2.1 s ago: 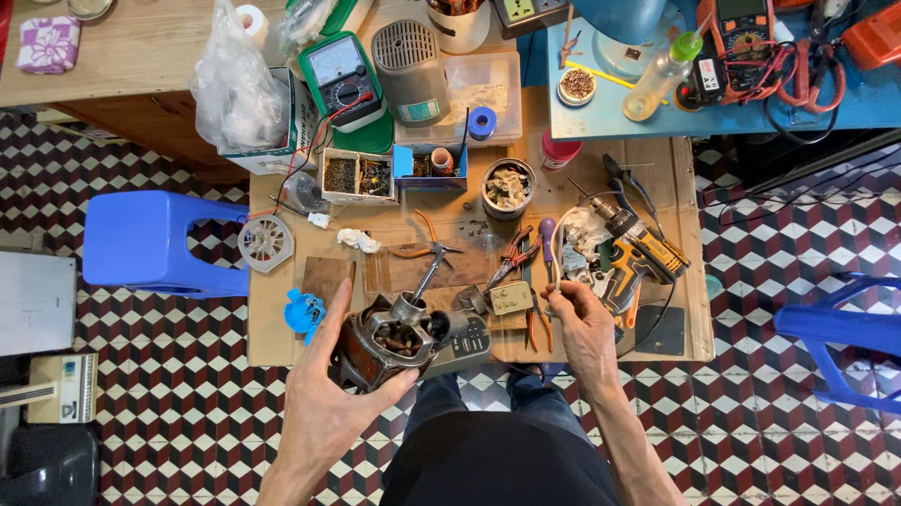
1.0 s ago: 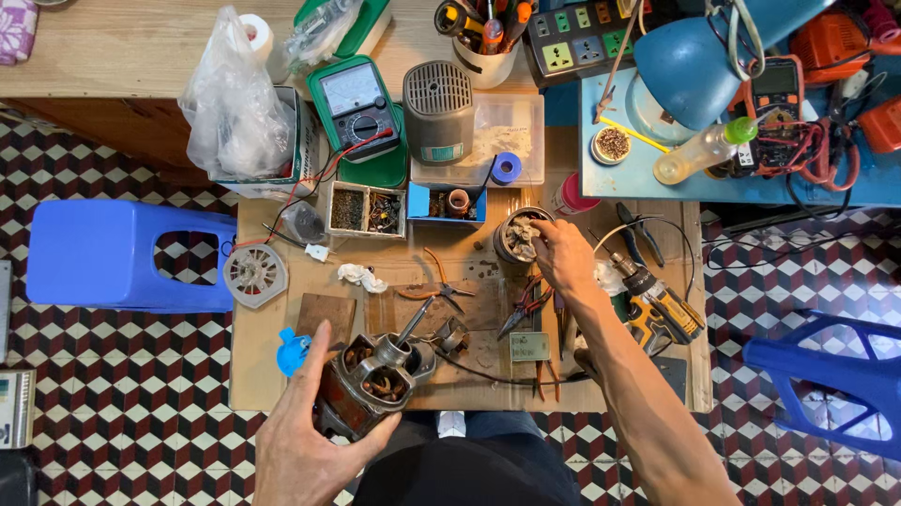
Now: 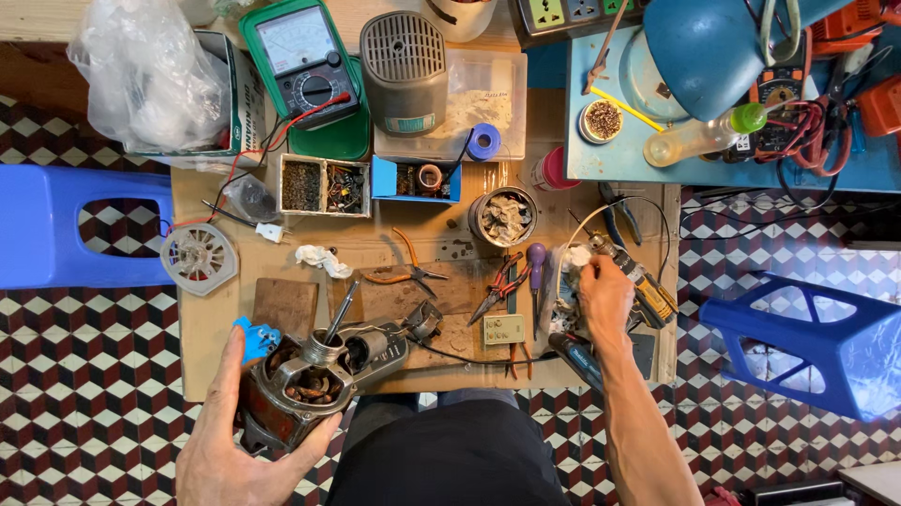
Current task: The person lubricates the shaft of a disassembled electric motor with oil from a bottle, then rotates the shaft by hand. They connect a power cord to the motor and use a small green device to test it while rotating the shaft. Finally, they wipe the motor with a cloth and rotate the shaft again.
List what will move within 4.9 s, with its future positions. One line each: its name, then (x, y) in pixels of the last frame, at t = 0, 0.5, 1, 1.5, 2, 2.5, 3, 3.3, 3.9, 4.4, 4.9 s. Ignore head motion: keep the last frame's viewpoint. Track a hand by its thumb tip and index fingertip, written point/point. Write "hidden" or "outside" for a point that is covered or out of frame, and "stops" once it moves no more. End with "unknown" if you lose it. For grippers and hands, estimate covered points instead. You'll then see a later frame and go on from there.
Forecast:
electric fan motor with shaft: (300, 387) (296, 379) (295, 382) (301, 387) (305, 392) (316, 400) (315, 407) (317, 413) (317, 407) stops
crumpled white cloth: (577, 260) (601, 275) (573, 271) (553, 269) (578, 267) (586, 279) stops
small white cloth scrap: hidden (518, 271) (518, 271) (518, 271) (518, 271) (515, 258) (498, 253) (487, 250) (467, 244) (463, 248) (459, 253)
left hand: (332, 424)/(230, 329) (326, 420)/(231, 329) (323, 417)/(228, 329) (334, 419)/(240, 326) (339, 422)/(252, 333) (349, 429)/(259, 335) (346, 441)/(247, 351) (345, 452)/(251, 362) (346, 442)/(253, 359) (343, 429)/(250, 357) (347, 435)/(259, 355)
right hand: (585, 257)/(590, 257) (623, 276)/(625, 275) (590, 281)/(596, 263) (555, 278)/(556, 266) (584, 280)/(588, 280) (507, 267)/(513, 248) (465, 250)/(464, 237) (458, 248)/(460, 246) (445, 257)/(459, 235) (428, 241)/(446, 209) (436, 259)/(446, 256)

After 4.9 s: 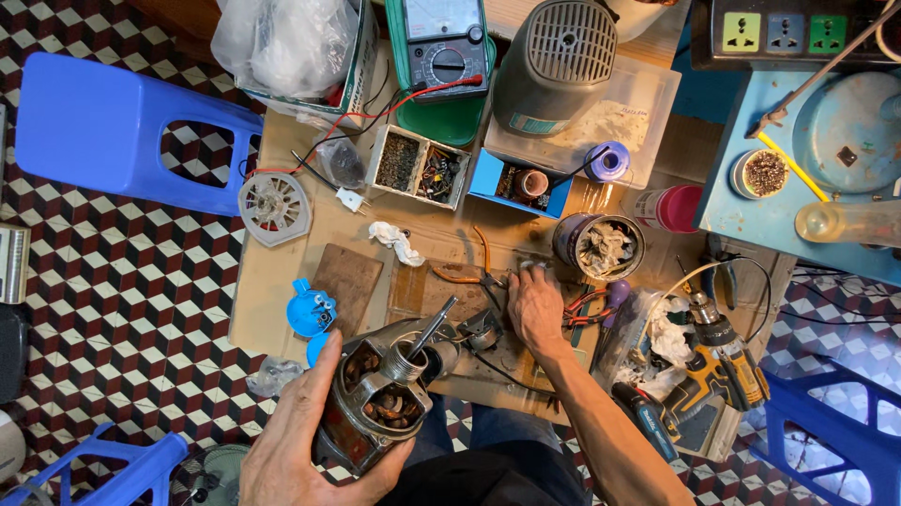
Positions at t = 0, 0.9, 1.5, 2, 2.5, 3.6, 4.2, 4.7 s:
electric fan motor with shaft: (376, 399) (372, 400) (349, 397) (352, 385) (389, 355) (478, 288) (497, 282) (471, 299)
small white cloth scrap: (531, 266) (512, 261) (498, 257) (420, 264) (434, 296) (469, 346) (488, 343) (531, 377)
left hand: (399, 443)/(327, 334) (395, 442)/(323, 335) (380, 443)/(280, 318) (379, 431)/(272, 316) (413, 401)/(333, 271) (523, 321)/(473, 226) (547, 324)/(478, 207) (510, 332)/(454, 195)
right hand: (506, 266)/(514, 265) (494, 236)/(511, 207) (493, 247)/(498, 233) (416, 258)/(412, 253) (448, 300)/(441, 285) (481, 329)/(479, 312) (496, 333)/(489, 320) (542, 367)/(551, 352)

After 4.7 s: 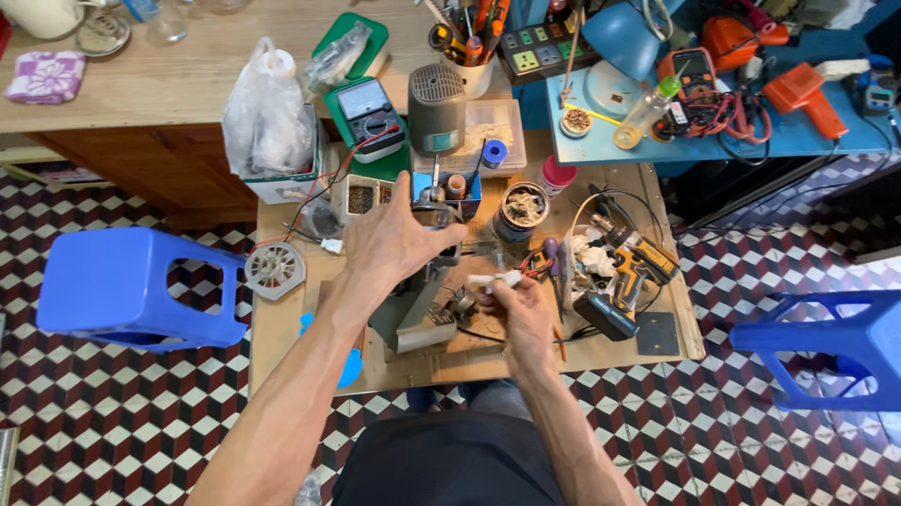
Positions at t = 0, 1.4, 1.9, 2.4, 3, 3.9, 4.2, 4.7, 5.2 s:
electric fan motor with shaft: (431, 232) (426, 246) (441, 269) (445, 282) (444, 290) (447, 290) (441, 293) (441, 294) (429, 286)
left hand: (461, 238)/(398, 172) (440, 274)/(396, 200) (442, 305)/(433, 230) (453, 322)/(444, 238) (447, 330)/(445, 239) (451, 332)/(449, 236) (443, 334)/(441, 240) (443, 336)/(441, 242) (437, 325)/(427, 232)
right hand: (499, 271)/(504, 266) (582, 258)/(588, 251) (502, 226)/(491, 240) (514, 237)/(539, 282) (519, 261)/(521, 291) (526, 252)/(548, 297) (521, 266)/(528, 295) (522, 267)/(522, 296) (512, 250)/(508, 280)

